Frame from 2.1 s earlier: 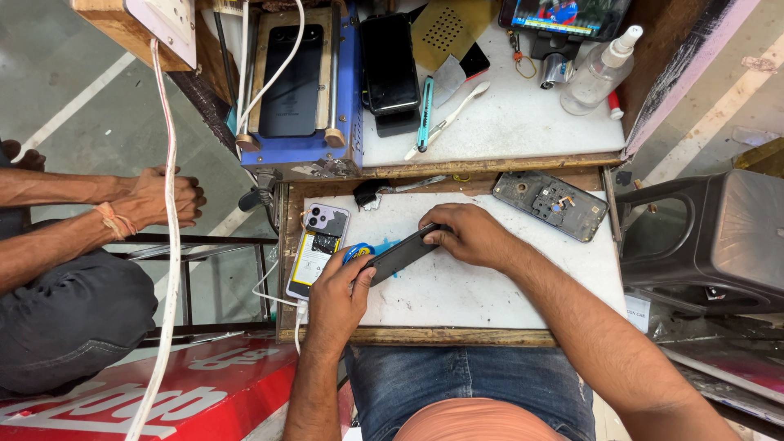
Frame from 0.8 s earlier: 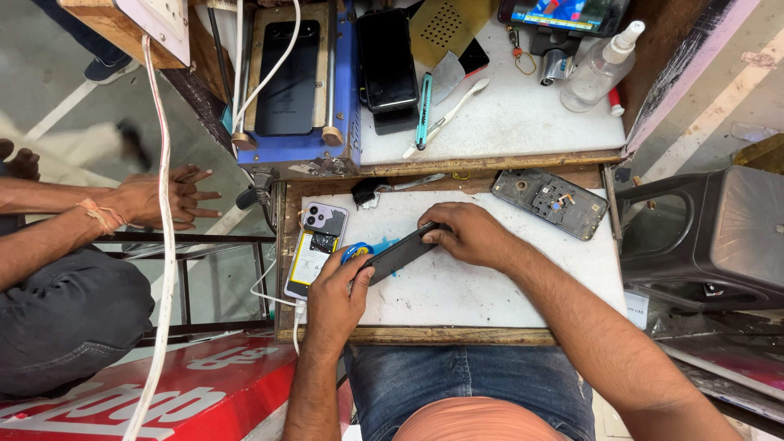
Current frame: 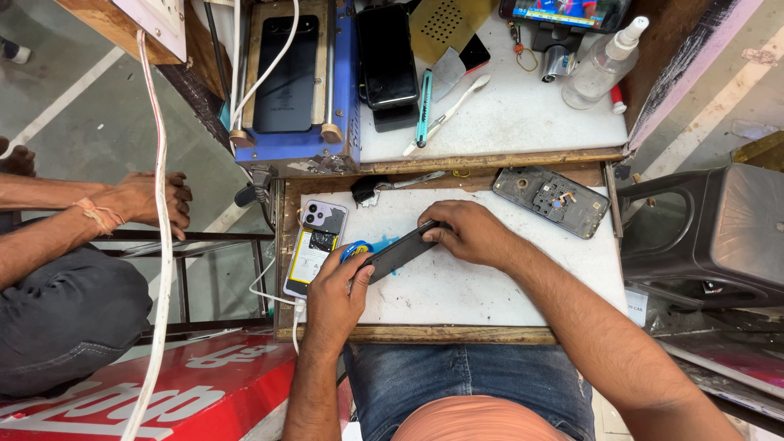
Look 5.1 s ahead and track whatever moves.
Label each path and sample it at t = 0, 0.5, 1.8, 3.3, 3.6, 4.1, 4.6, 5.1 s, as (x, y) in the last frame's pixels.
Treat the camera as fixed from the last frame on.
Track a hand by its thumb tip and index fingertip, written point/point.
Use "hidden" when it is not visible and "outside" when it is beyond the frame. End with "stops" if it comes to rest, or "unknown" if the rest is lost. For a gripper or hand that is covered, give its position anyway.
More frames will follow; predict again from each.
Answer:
opened black phone with exposed battery: (398, 251) (398, 251) (398, 251) (399, 251) (353, 231) (376, 227) (376, 234) (376, 234)
round blue spool with yellow label: (356, 252) (356, 253) (356, 252) (357, 253) (316, 260) (362, 248) (345, 226) (345, 226)
left hand: (372, 267)/(366, 252) (371, 268)/(366, 252) (372, 267)/(367, 251) (372, 268)/(366, 252) (341, 264)/(332, 251) (378, 262)/(375, 246) (320, 192)/(307, 175) (311, 127)/(277, 108)
right hand: (423, 238)/(423, 227) (424, 238)/(423, 227) (424, 238)/(424, 226) (423, 238)/(420, 222) (446, 233)/(440, 197) (553, 283)/(547, 263) (525, 294)/(518, 278) (526, 292)/(518, 279)

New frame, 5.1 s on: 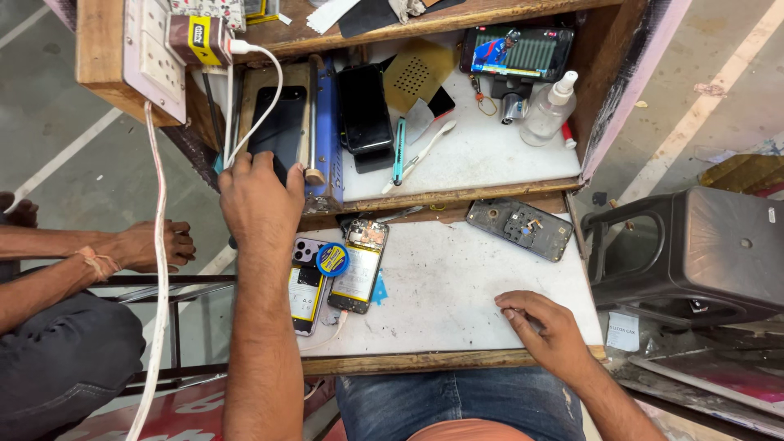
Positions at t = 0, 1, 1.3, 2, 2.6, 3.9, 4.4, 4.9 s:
round blue spool with yellow label: (332, 260) (332, 260) (332, 260) (332, 260) (332, 260) (392, 347) (389, 319) (406, 335)
dark smartphone with cracked screen: (276, 132) (273, 130) (274, 133) (346, 210) (466, 278) (474, 290) stops
left hand: (299, 170)/(267, 154) (300, 168)/(271, 155) (300, 177)/(271, 157) (312, 251)/(342, 232) (468, 349)/(478, 331) (403, 350)/(411, 328) (403, 324)/(406, 307) (412, 336)/(420, 322)
right hand: (509, 315)/(500, 303) (504, 319)/(496, 307) (503, 317)/(494, 304) (454, 296)/(445, 266) (470, 311)/(475, 233) (443, 359)/(439, 362) (528, 284)/(513, 296) (460, 343)/(459, 354)

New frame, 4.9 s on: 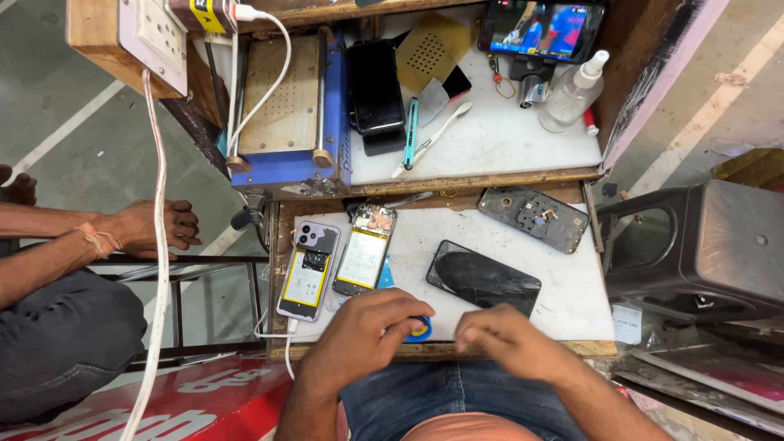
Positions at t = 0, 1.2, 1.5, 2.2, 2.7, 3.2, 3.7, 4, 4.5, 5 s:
round blue spool with yellow label: (415, 327) (439, 382) (411, 366) (414, 369) (415, 346) (410, 351) (409, 353) (398, 344) (400, 334) (394, 302)
left hand: (418, 326)/(427, 312) (438, 382)/(450, 373) (417, 367)/(428, 353) (422, 372)/(433, 354) (423, 354)/(429, 330) (416, 363)/(426, 329) (412, 361)/(421, 332) (401, 351)/(409, 329) (400, 335)/(411, 317) (417, 306)/(411, 296)
right hand: (465, 334)/(464, 344) (440, 414)/(425, 390) (496, 351)/(492, 370) (462, 371)/(457, 375) (493, 327)/(476, 309) (462, 351)/(459, 359) (570, 305)/(567, 329) (490, 347)/(491, 335) (541, 282)/(525, 296) (483, 281)/(501, 280)

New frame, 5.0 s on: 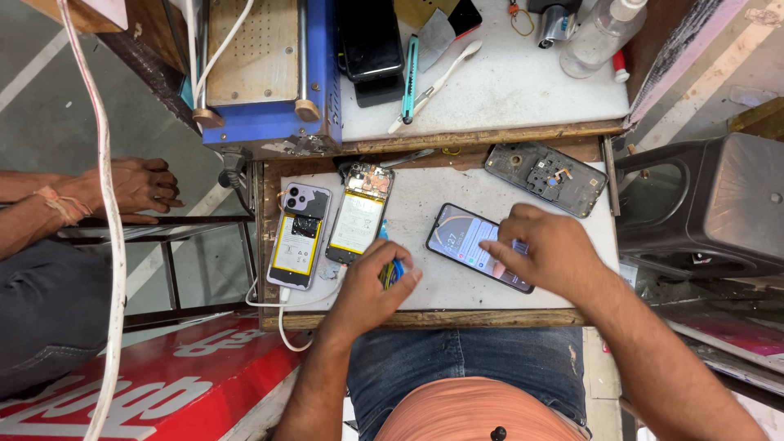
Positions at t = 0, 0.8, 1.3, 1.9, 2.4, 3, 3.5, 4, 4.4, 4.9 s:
round blue spool with yellow label: (392, 273) (444, 289) (428, 248) (434, 262) (439, 274) hidden hidden hidden (403, 208) (403, 208)
dark smartphone with cracked screen: (485, 247) (486, 250) (460, 242) (444, 244) (440, 249) stops
left hand: (416, 274)/(409, 263) (459, 290)/(457, 282) (441, 248)/(435, 238) (466, 266)/(447, 232) (455, 280)/(445, 245) (423, 223)/(445, 206) (426, 225)/(441, 214) (431, 220)/(442, 204) (459, 281)/(451, 236) (447, 287)/(426, 243)
right hand: (487, 247)/(505, 246) (507, 232)/(520, 233) (481, 276)/(478, 284) (516, 263)/(515, 276) (534, 257)/(543, 276) (499, 219)/(497, 204) (485, 244)/(490, 218) (504, 230)/(501, 218) (554, 230)/(549, 207) (532, 276)/(529, 254)

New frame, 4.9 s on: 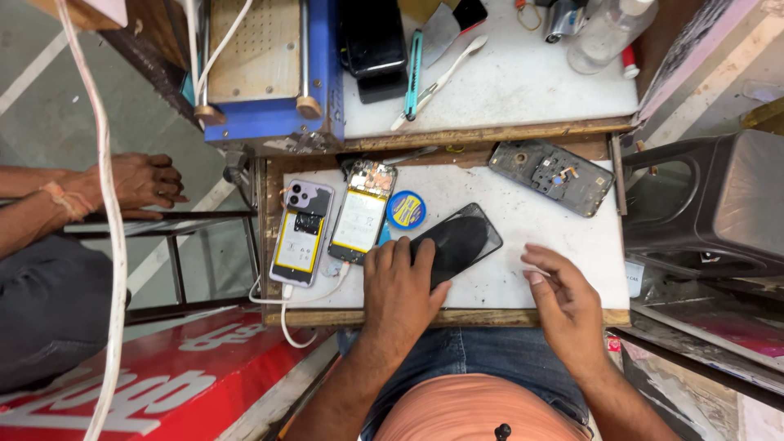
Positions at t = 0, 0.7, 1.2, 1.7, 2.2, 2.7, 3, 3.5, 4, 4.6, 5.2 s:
dark smartphone with cracked screen: (446, 250) (566, 268) (521, 240) (515, 248) (511, 250) (509, 250) (508, 248) (499, 240) (502, 243) stops
thin blue plastic pry card: (385, 235) (385, 235) (383, 248) (429, 217) (448, 223) (476, 215) (477, 230) (474, 234) (481, 246) (488, 257) (475, 243)
left hand: (450, 285)/(428, 241) (399, 256)/(381, 238) (373, 250)/(367, 244) (418, 217)/(410, 202) (442, 220)/(436, 211) (474, 217)/(468, 204) (481, 228)/(475, 211) (469, 234)/(473, 215) (476, 241)/(479, 224) (476, 253)/(482, 232) (480, 244)/(484, 232)
right hand: (536, 276)/(533, 253) (639, 248)/(562, 195) (587, 204)/(505, 175) (566, 210)/(495, 195) (562, 211)/(490, 202) (559, 215)/(481, 220) (552, 213)/(486, 209) (471, 255)/(514, 209) (475, 263)/(516, 222) (475, 265)/(516, 231) (478, 267)/(518, 234)

